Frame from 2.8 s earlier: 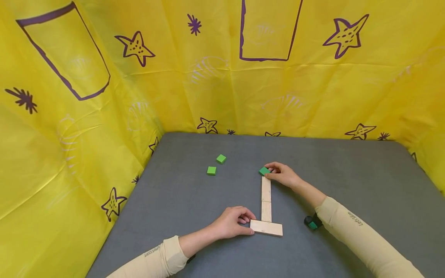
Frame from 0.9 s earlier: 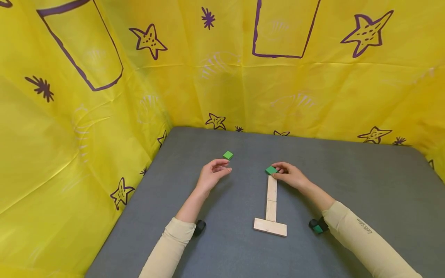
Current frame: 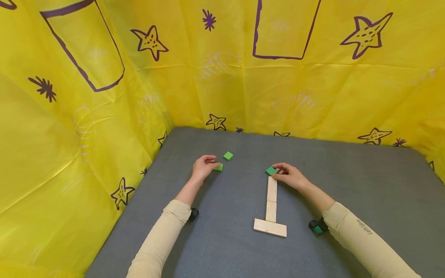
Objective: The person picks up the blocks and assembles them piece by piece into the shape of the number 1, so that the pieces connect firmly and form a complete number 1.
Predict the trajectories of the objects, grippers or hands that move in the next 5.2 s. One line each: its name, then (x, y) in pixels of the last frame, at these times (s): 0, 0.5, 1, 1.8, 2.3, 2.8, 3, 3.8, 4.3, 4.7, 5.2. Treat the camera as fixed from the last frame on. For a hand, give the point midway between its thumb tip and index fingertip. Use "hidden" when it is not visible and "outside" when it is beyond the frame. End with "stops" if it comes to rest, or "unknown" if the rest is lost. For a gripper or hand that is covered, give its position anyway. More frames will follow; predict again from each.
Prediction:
light green square block: (219, 168) (219, 166) (219, 166) (221, 165) (227, 165) (235, 167) (240, 168) (255, 172) (259, 173) stops
left hand: (215, 162) (217, 165) (218, 167) (220, 166) (226, 166) (235, 168) (239, 169) (255, 174) (260, 175) stops

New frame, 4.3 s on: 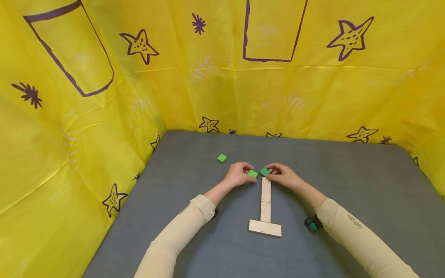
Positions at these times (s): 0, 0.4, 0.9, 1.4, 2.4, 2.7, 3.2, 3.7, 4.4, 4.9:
left hand: (254, 176) (255, 176) (256, 175) (257, 174) (255, 171) (249, 168) (236, 161) (225, 156) (218, 154) (219, 158)

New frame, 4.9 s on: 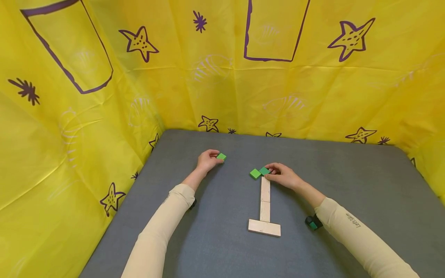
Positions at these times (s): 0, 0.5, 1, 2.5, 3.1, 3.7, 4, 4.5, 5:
light green square block: (221, 157) (221, 157) (221, 157) (234, 163) (242, 168) (245, 172) stops
left hand: (218, 157) (220, 157) (220, 157) (232, 164) (241, 169) (245, 174) stops

